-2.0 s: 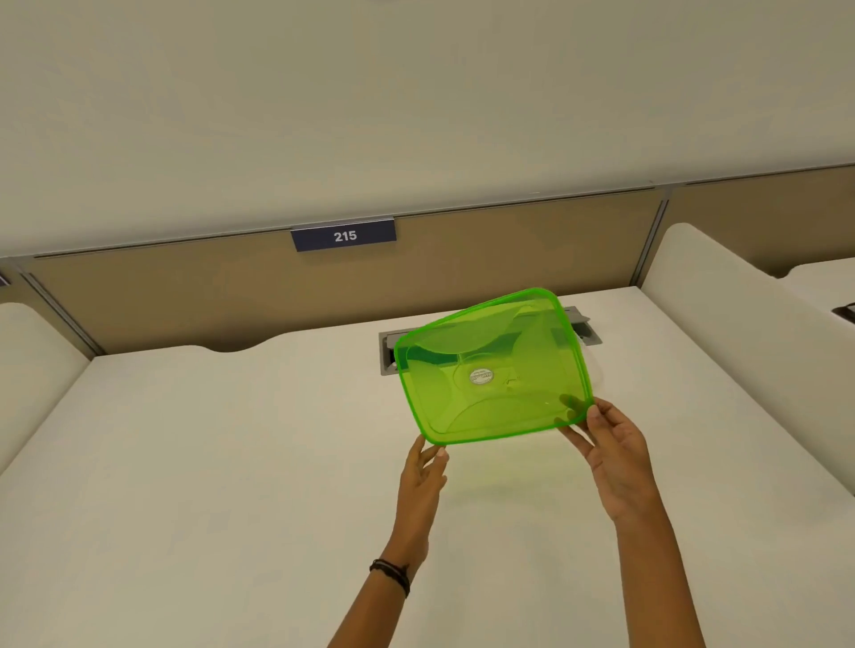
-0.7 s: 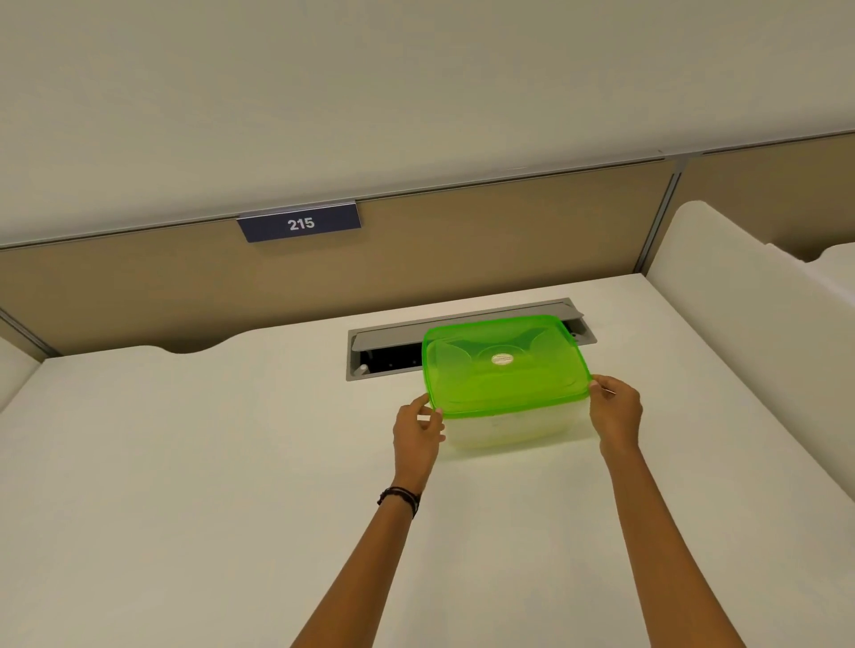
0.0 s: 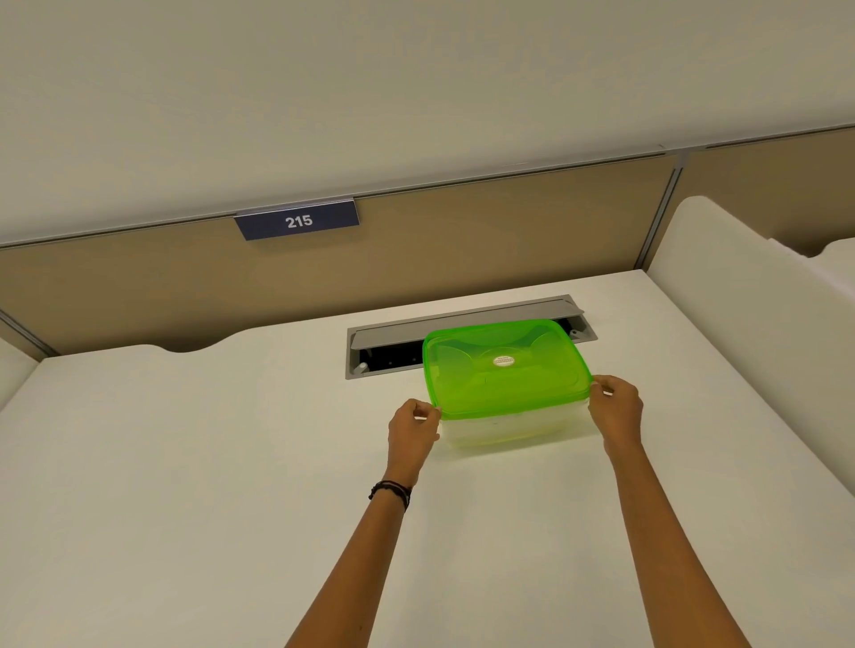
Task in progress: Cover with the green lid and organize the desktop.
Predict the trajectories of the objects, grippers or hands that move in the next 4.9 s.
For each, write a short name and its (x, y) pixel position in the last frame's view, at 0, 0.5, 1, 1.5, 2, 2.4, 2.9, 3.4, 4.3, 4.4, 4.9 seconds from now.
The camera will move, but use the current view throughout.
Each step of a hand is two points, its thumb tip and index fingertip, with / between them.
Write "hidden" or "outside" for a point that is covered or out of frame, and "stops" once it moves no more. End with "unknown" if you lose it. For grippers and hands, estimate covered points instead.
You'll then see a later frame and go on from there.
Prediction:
green plastic lid: (506, 367) (507, 369) (507, 371) (506, 371) (507, 372) (505, 373) (505, 377) (495, 404) stops
clear plastic container: (513, 428) (513, 428) (513, 428) (513, 428) (513, 428) (513, 428) (513, 428) (492, 482) (491, 475) (491, 473) (490, 468)
left hand: (434, 407)/(434, 414) (439, 408)/(437, 423) (441, 405)/(433, 404) (441, 408)/(434, 407) (440, 408)/(433, 407) (440, 408)/(432, 408) (437, 415)/(429, 412) (427, 447)/(420, 443) (417, 372)/(415, 369) (416, 371)/(415, 370) (407, 365)/(420, 375)
right hand: (598, 386)/(590, 381) (596, 389)/(590, 384) (589, 388)/(587, 392) (588, 388)/(586, 396) (588, 393)/(588, 398) (588, 392)/(589, 398) (586, 400)/(589, 404) (502, 400)/(503, 375) (494, 396)/(492, 372) (496, 393)/(497, 373) (490, 371)/(488, 347)

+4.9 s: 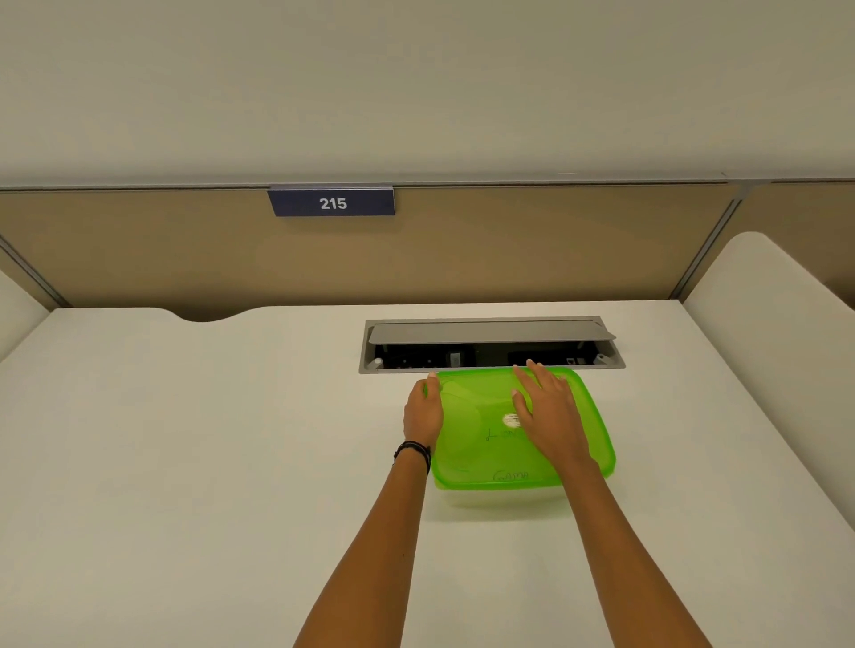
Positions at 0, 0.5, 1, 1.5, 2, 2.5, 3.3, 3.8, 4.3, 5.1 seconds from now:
green plastic lid: (520, 428) (521, 432) (521, 431) (521, 432) (521, 431) (520, 430) (522, 431) (523, 439) (521, 438) (531, 444)
clear plastic container: (514, 501) (513, 506) (514, 505) (513, 505) (513, 506) (512, 505) (502, 513) (502, 520) (502, 519) (526, 523)
left hand: (430, 373)/(440, 384) (429, 375)/(440, 386) (431, 374)/(441, 392) (429, 374)/(439, 388) (431, 377)/(446, 403) (431, 375)/(436, 400) (424, 389)/(432, 403) (423, 389)/(430, 395) (423, 389)/(430, 393) (469, 395)/(468, 377)
right hand: (517, 391)/(516, 365) (518, 394)/(518, 366) (518, 394)/(517, 366) (518, 394)/(518, 367) (519, 394)/(518, 366) (520, 393)/(518, 367) (408, 360)/(433, 386) (412, 358)/(431, 378) (430, 348)/(442, 375) (587, 358)/(590, 390)

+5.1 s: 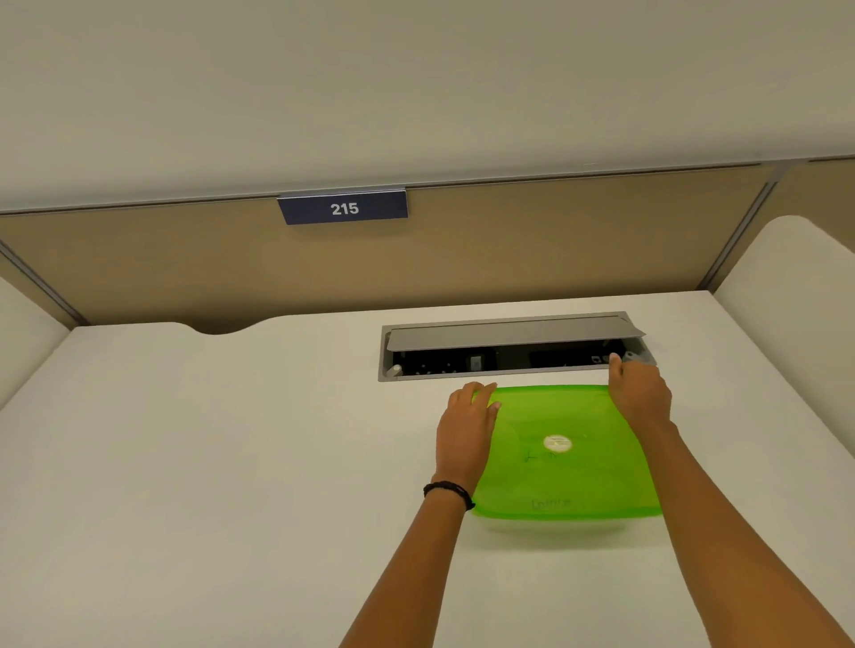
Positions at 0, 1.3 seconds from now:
clear plastic container: (558, 530) (565, 514)
left hand: (494, 399)/(491, 380) (535, 528)/(545, 478)
right hand: (616, 355)/(620, 389) (608, 494)/(621, 434)

